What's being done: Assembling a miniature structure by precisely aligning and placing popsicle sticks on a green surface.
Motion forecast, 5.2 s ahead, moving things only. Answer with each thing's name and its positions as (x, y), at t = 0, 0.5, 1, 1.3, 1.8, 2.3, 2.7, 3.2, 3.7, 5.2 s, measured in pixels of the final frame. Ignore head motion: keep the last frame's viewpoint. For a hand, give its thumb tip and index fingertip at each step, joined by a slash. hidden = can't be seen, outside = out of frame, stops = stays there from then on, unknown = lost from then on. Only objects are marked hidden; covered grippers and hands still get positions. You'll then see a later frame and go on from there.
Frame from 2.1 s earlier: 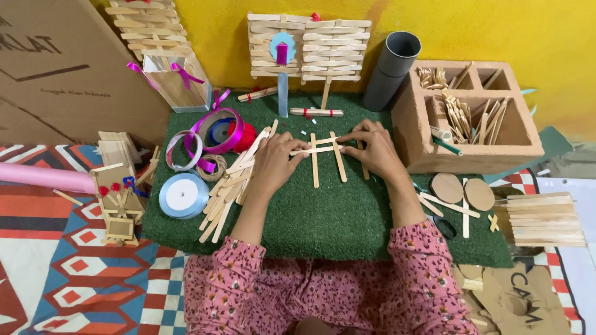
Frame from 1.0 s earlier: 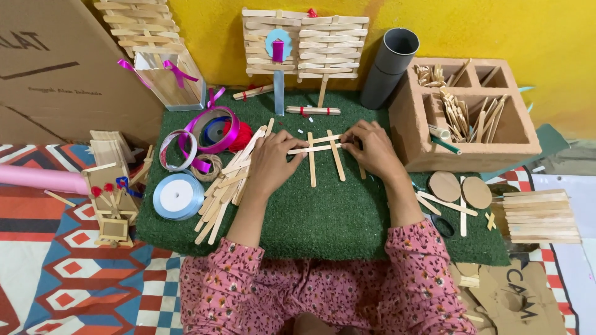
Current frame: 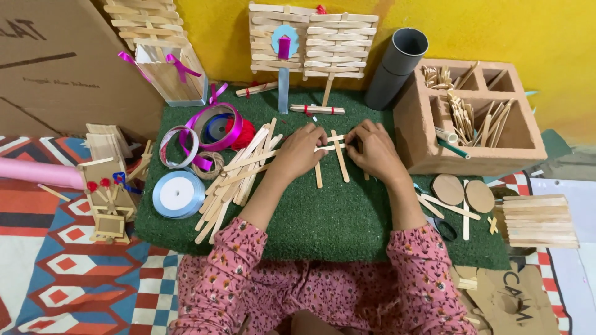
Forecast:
left hand: (322, 153)/(322, 145) (323, 150)/(318, 147) (323, 150)/(317, 147) (323, 148)/(320, 149) (324, 145)/(332, 138) (329, 152)/(328, 139) (329, 152)/(328, 137) (329, 152)/(326, 137) (328, 150)/(327, 133) (314, 145)/(316, 140)
right hand: (349, 152)/(350, 145) (349, 150)/(350, 145) (350, 151)/(349, 145) (350, 150)/(348, 144) (354, 145)/(355, 146) (362, 141)/(362, 143) (363, 140)/(365, 141) (365, 138)/(366, 139) (362, 141)/(365, 129) (359, 142)/(351, 131)

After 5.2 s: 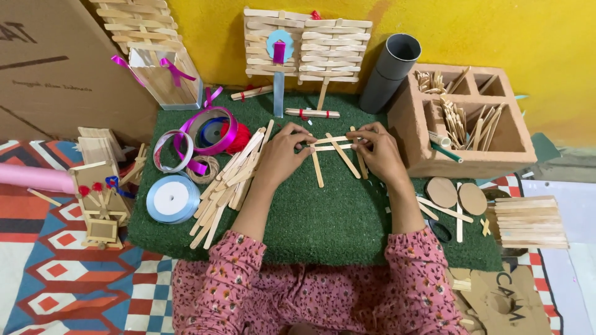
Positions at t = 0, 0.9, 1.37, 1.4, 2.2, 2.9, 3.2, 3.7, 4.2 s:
right hand: (355, 147)/(348, 136) (354, 141)/(349, 121) (352, 140)/(350, 124) (352, 140)/(350, 125) (353, 150)/(349, 132) (352, 151)/(350, 134) (349, 155)/(348, 151) (336, 153)/(337, 136) (327, 160)/(331, 133)

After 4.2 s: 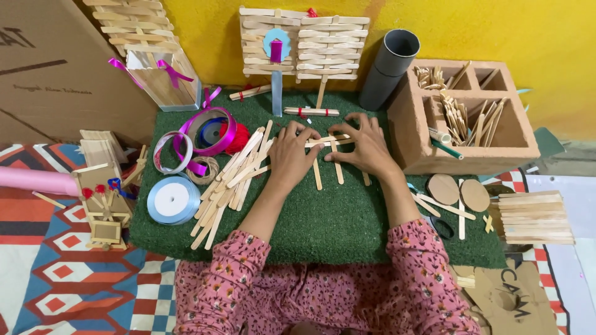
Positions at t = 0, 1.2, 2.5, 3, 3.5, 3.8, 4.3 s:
wooden popsicle stick: (330, 142) (329, 142) (330, 143) (342, 138) (346, 140) stops
left hand: (319, 147)/(316, 142) (319, 145)/(315, 138) (256, 166)/(253, 162) (327, 147)/(330, 145) (331, 148)/(334, 148) (329, 147)/(334, 148) (334, 150)/(336, 147)
right hand: (327, 159)/(330, 131) (326, 161)/(333, 125) (329, 163)/(336, 130) (330, 165)/(342, 128) (332, 164)/(351, 130) (333, 163)/(362, 131) (334, 165)/(361, 136)

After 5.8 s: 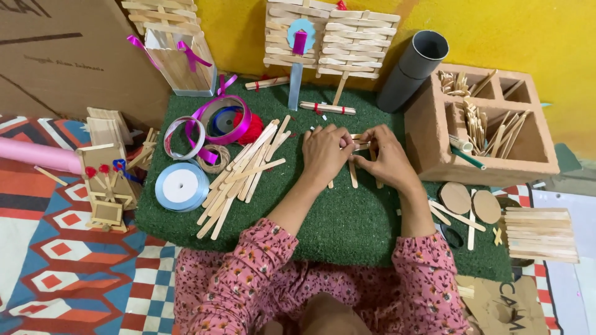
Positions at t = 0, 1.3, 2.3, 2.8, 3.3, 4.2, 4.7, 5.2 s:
wooden popsicle stick: (360, 142) (336, 142) (337, 142) (336, 142) (336, 141) (340, 140) (346, 141) (348, 143)
wooden popsicle stick: (359, 147) (334, 152) (335, 155) (335, 157) (335, 150) (342, 144) (347, 146) (348, 147)
left hand: (351, 147)/(347, 148) (330, 167)/(317, 152) (322, 164)/(313, 154) (324, 161)/(316, 154) (326, 162)/(317, 154) (332, 157)/(318, 149) (326, 151)/(320, 140) (326, 153)/(323, 136)
right hand: (353, 162)/(363, 143) (347, 157)/(343, 148) (348, 155)/(346, 149) (349, 155)/(347, 151) (349, 151)/(347, 146) (356, 154)/(354, 142) (371, 149)/(374, 132) (372, 149)/(373, 132)

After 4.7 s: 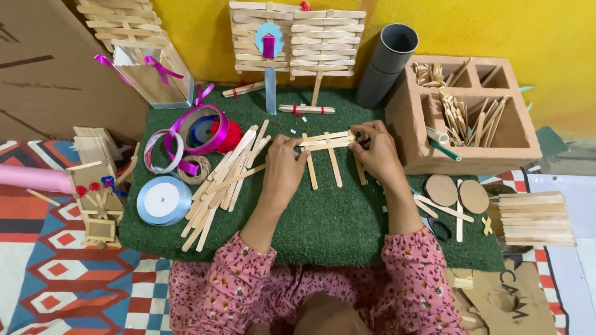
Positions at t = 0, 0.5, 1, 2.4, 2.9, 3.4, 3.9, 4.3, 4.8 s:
wooden popsicle stick: (326, 141) (328, 143) (326, 144) (328, 125) (328, 125) (327, 128) stops
popsicle stick frame: (332, 154) (332, 154) (331, 154) (329, 139) (327, 139) stops
wooden popsicle stick: (327, 146) (328, 147) (326, 147) (328, 131) (328, 131) stops
left hand: (306, 153)/(300, 142) (306, 154)/(302, 138) (305, 153)/(298, 136) (301, 128)/(308, 127) (296, 126)/(297, 108) (296, 128)/(299, 112) (293, 128)/(304, 116) stops
right hand: (351, 147)/(353, 129) (353, 147)/(353, 129) (351, 145)/(356, 127) (370, 122)/(368, 109) (365, 125)/(365, 108) (362, 126)/(363, 110) (363, 125)/(364, 108) (360, 127)/(361, 110) (357, 127)/(359, 112)

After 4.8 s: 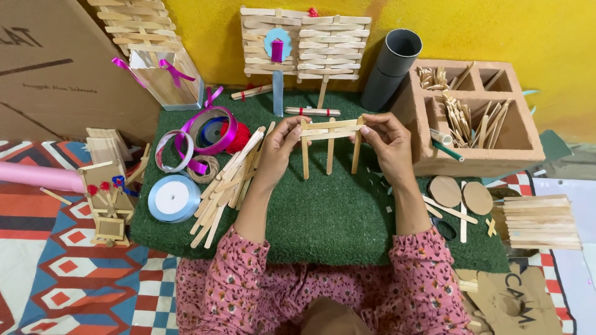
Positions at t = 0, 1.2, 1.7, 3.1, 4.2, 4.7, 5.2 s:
wooden popsicle stick: (331, 130) (325, 139) (322, 142) (315, 151) stops
popsicle stick frame: (331, 142) (325, 152) (322, 155) (316, 166) stops
wooden popsicle stick: (331, 135) (325, 143) (322, 146) (316, 153) stops
wooden popsicle stick: hidden hidden hidden (266, 165) (317, 148) (320, 151) (322, 147)
left hand: (298, 128)/(307, 118) (297, 139)/(295, 131) (295, 139)/(296, 133) (260, 167)/(261, 166) (295, 142)/(299, 137) (305, 158)/(304, 154) (302, 151)/(304, 149)
right hand: (362, 129)/(363, 114) (350, 143)/(350, 128) (350, 139)/(350, 126) (281, 170)/(279, 171) (337, 155)/(335, 149) (335, 158)/(331, 152) (342, 161)/(345, 138)

